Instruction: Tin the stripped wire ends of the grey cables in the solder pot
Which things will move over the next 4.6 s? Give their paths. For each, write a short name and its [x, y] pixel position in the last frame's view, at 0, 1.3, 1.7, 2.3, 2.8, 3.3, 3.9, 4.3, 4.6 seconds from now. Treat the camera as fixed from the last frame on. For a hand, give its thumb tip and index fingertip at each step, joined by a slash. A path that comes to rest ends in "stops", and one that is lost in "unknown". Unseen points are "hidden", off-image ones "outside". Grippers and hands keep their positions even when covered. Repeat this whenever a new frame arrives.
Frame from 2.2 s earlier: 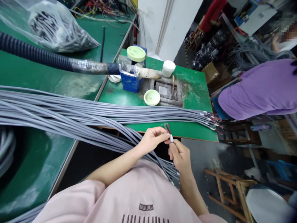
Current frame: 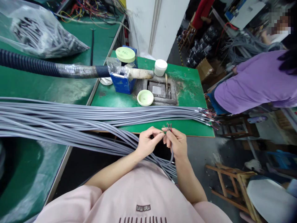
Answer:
grey cable with stripped wire ends: [172, 155] [173, 126] [170, 125] [170, 123] [175, 114] stops
left hand: [164, 134]/[163, 136] [146, 120]/[147, 121] [146, 120]/[146, 122] stops
right hand: [167, 132]/[161, 130] [152, 92]/[155, 99] [144, 95]/[146, 100] [145, 94]/[148, 98] [161, 86]/[164, 91] stops

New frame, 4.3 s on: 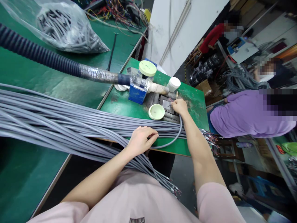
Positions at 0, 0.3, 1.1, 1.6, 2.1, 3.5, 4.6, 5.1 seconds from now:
grey cable with stripped wire ends: [180, 131] [180, 130] [179, 170] [181, 176] [180, 175] [174, 176] stops
left hand: [157, 135]/[157, 137] [157, 135]/[157, 137] [177, 146]/[175, 141] [179, 153]/[181, 152] [181, 154]/[182, 156] [175, 157]/[173, 161] [179, 162]/[174, 165] [177, 160]/[174, 163]
right hand: [172, 103]/[172, 106] [172, 103]/[172, 106] [179, 140]/[178, 148] [181, 154]/[179, 144] [181, 156]/[179, 146] [177, 145]/[174, 151] [174, 149]/[171, 148] [176, 149]/[175, 150]

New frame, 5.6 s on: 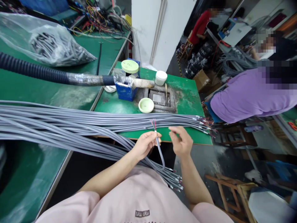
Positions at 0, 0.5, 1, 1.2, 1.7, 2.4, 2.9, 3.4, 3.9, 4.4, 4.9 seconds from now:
grey cable with stripped wire ends: [161, 153] [170, 136] [161, 117] [159, 117] [155, 117] [161, 105] [162, 104] [160, 104] [164, 125] [168, 158] [172, 161]
left hand: [158, 133]/[161, 136] [143, 124]/[146, 121] [122, 115]/[123, 112] [122, 115]/[124, 112] [123, 115]/[125, 113] [124, 115]/[126, 113] [124, 115]/[127, 113] [125, 115]/[127, 113] [134, 121]/[137, 121] [162, 134]/[171, 135] [163, 136]/[169, 139]
right hand: [172, 133]/[169, 129] [163, 125]/[159, 118] [153, 104]/[150, 103] [151, 104]/[149, 103] [149, 105]/[147, 105] [160, 85]/[160, 88] [162, 87]/[162, 89] [160, 87]/[160, 90] [169, 119]/[165, 113] [169, 154]/[166, 150] [169, 157]/[169, 151]

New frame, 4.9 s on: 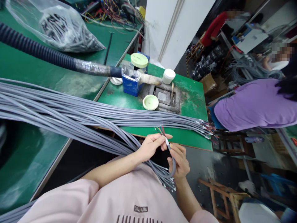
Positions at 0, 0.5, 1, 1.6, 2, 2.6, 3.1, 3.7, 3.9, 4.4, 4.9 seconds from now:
grey cable with stripped wire ends: [174, 162] [170, 161] [170, 165] [169, 162] [170, 162] [158, 155] stops
grey cable with stripped wire ends: hidden hidden hidden hidden hidden hidden hidden [197, 146] [174, 147] [172, 150] [171, 147]
left hand: [165, 136]/[171, 139] [166, 133]/[170, 140] [171, 137]/[166, 147] [168, 134]/[167, 137] [169, 134]/[167, 138] [158, 131]/[159, 128] [162, 131]/[162, 130] [168, 137]/[169, 134] [174, 139]/[172, 139] [173, 141]/[169, 143] [166, 131]/[164, 132]
right hand: [169, 158]/[170, 152] [172, 155]/[170, 149] [170, 151]/[166, 159] [170, 148]/[166, 156] [170, 148]/[166, 156] [183, 166]/[184, 177] [166, 144]/[162, 140] [197, 144]/[190, 142] [174, 151]/[167, 151] [171, 151]/[162, 153] [169, 149]/[162, 152]

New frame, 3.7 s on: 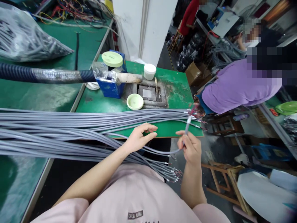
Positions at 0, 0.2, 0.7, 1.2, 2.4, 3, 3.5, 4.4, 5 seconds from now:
grey cable with stripped wire ends: [185, 136] [164, 142] [162, 145] [160, 143] [157, 143] [156, 143] [158, 141] [162, 159] [164, 128]
left hand: [157, 134]/[157, 130] [161, 135]/[160, 135] [161, 136]/[158, 139] [153, 128]/[152, 129] [152, 134]/[153, 131] [152, 132]/[151, 130] [154, 137]/[155, 137] [153, 134]/[152, 137] [130, 122]/[129, 118]
right hand: [185, 135]/[178, 133] [165, 146]/[159, 147] [162, 147]/[155, 150] [160, 145]/[154, 149] [155, 145]/[150, 150] [155, 146]/[151, 150] [157, 142]/[150, 142] [156, 136]/[154, 139] [138, 99]/[142, 105]

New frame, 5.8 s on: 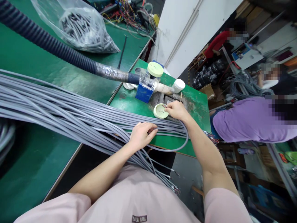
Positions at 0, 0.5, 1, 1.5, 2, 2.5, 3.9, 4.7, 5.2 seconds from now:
grey cable with stripped wire ends: [187, 140] [189, 129] [187, 128] [191, 127] [185, 140] [188, 137] [194, 134] [192, 169] [191, 166]
left hand: [157, 130]/[157, 129] [157, 129]/[157, 129] [157, 129]/[157, 130] [157, 129]/[157, 130] [158, 130]/[157, 130] [158, 130]/[157, 131] [157, 129]/[157, 130] [188, 140]/[183, 138] [187, 145]/[186, 139]
right hand: [167, 109]/[168, 112] [178, 104]/[178, 106] [176, 104]/[176, 105] [178, 102]/[179, 106] [163, 110]/[166, 114] [168, 107]/[169, 111] [181, 106]/[183, 112] [190, 138]/[186, 143] [192, 153]/[192, 143]

